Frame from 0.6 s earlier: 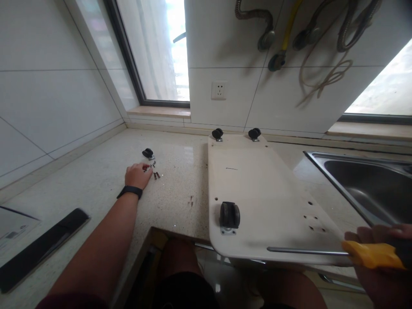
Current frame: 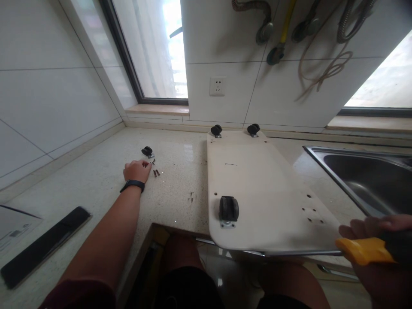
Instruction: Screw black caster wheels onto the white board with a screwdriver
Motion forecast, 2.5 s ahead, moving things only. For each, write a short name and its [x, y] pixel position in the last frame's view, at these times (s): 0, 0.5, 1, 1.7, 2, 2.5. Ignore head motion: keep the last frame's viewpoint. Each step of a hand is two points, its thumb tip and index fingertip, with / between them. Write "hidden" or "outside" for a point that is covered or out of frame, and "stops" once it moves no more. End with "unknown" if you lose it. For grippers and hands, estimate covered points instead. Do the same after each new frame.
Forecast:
yellow and black screwdriver: hidden hidden [310, 226] [302, 242] [302, 246] [305, 246]
small screw: hidden [153, 159] [196, 179] [213, 203] [214, 204] [217, 205]

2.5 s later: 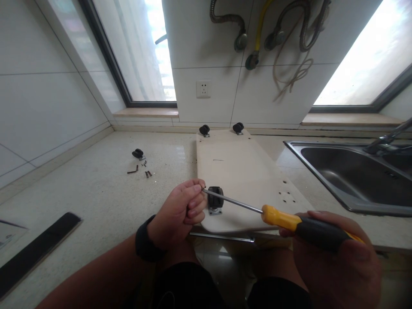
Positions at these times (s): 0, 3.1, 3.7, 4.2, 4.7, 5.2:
yellow and black screwdriver: [272, 215] [246, 205] [226, 205] [196, 202] [202, 206] [207, 206]
small screw: [202, 190] [202, 208] [192, 214] [180, 241] [192, 254] [198, 258]
left hand: [207, 188]/[203, 190] [201, 208]/[199, 227] [200, 208]/[199, 226] [198, 210]/[199, 228] [194, 222]/[200, 240] [203, 198]/[205, 190]
right hand: [349, 237]/[313, 217] [285, 205]/[276, 186] [261, 202]/[247, 170] [207, 182]/[181, 150] [199, 185]/[186, 155] [192, 187]/[197, 161]

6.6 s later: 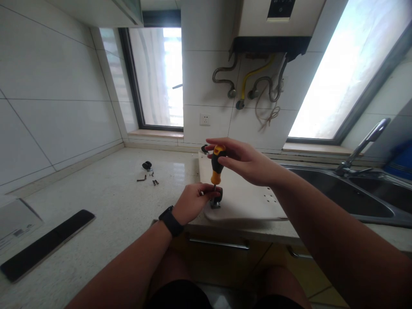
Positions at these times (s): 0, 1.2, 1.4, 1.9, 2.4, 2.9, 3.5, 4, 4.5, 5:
right hand: [217, 159]/[205, 141] [218, 158]/[206, 143] [210, 161]/[213, 152] [217, 159]/[207, 147] [214, 153]/[210, 150] [207, 155]/[222, 153] [207, 160]/[220, 154] [216, 160]/[209, 148] [217, 156]/[207, 146] [212, 160]/[220, 152]

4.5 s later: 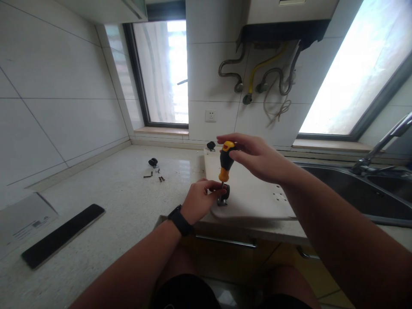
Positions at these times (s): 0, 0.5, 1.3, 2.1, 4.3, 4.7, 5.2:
yellow and black screwdriver: [223, 175] [226, 175] [225, 174] [223, 176] hidden [233, 166] [260, 175]
left hand: [225, 190]/[225, 187] [227, 191]/[226, 186] [209, 190]/[209, 199] [209, 198]/[215, 221] [212, 198]/[209, 221] [214, 199]/[216, 223] [215, 200]/[212, 220]
right hand: [225, 152]/[214, 142] [220, 156]/[228, 147] [218, 156]/[218, 141] [220, 159]/[218, 148] unknown

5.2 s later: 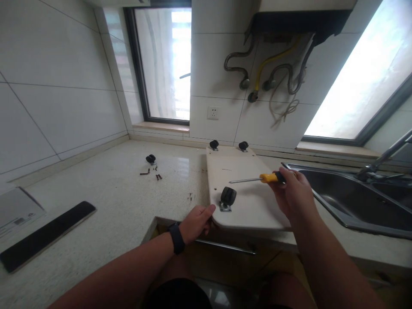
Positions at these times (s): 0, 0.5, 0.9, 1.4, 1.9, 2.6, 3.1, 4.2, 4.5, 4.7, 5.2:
yellow and black screwdriver: [266, 179] [260, 186] [258, 187] [253, 184] [238, 167] [243, 172] [244, 176] [242, 172] stops
small screw: hidden hidden hidden hidden hidden hidden hidden [183, 165] [210, 169] [214, 172] [214, 170]
left hand: [215, 203]/[210, 226] [217, 207]/[206, 228] [215, 205]/[204, 223] [210, 204]/[207, 198] [210, 208]/[209, 193] [164, 172]/[164, 171] [159, 169]/[155, 170] [184, 163]/[181, 164] [213, 169]/[209, 172] [216, 171]/[211, 174] [218, 169]/[213, 173]
right hand: [278, 165]/[285, 168] [275, 177]/[285, 180] [273, 178]/[282, 182] [268, 177]/[276, 181] [248, 159]/[256, 163] [264, 161]/[261, 169] stops

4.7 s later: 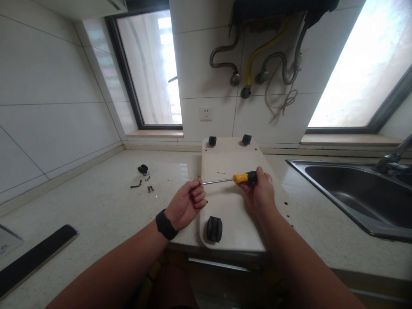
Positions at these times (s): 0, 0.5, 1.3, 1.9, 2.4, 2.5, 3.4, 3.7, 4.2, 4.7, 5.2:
yellow and black screwdriver: [238, 179] [238, 178] [234, 178] [243, 174] [249, 174] [250, 176] [249, 210] [241, 211] [230, 220] [216, 227] [227, 210]
black caster wheel: [214, 229] [214, 229] [214, 229] [214, 229] [211, 226] [211, 225] [206, 222] [206, 223] [205, 224] [204, 228] hidden
small screw: [200, 183] [200, 181] [197, 181] [206, 173] [209, 173] [211, 176] [214, 234] [213, 234] [209, 238] [209, 252] hidden
left hand: [202, 183]/[197, 186] [203, 180]/[200, 184] [199, 181]/[196, 183] [209, 208]/[203, 196] [205, 234]/[213, 215] [203, 232]/[212, 212] [204, 228]/[211, 211] [204, 229]/[212, 211] [205, 229]/[212, 211] [204, 229]/[211, 209] [236, 227]/[229, 215]
right hand: [259, 164]/[259, 173] [259, 164]/[260, 173] [253, 166]/[259, 171] [267, 164]/[267, 172] [274, 163]/[273, 173] [276, 164]/[274, 172] [274, 185]/[282, 175] [258, 191]/[266, 178] [236, 205]/[249, 184] [228, 219]/[208, 187] [215, 217]/[219, 198]

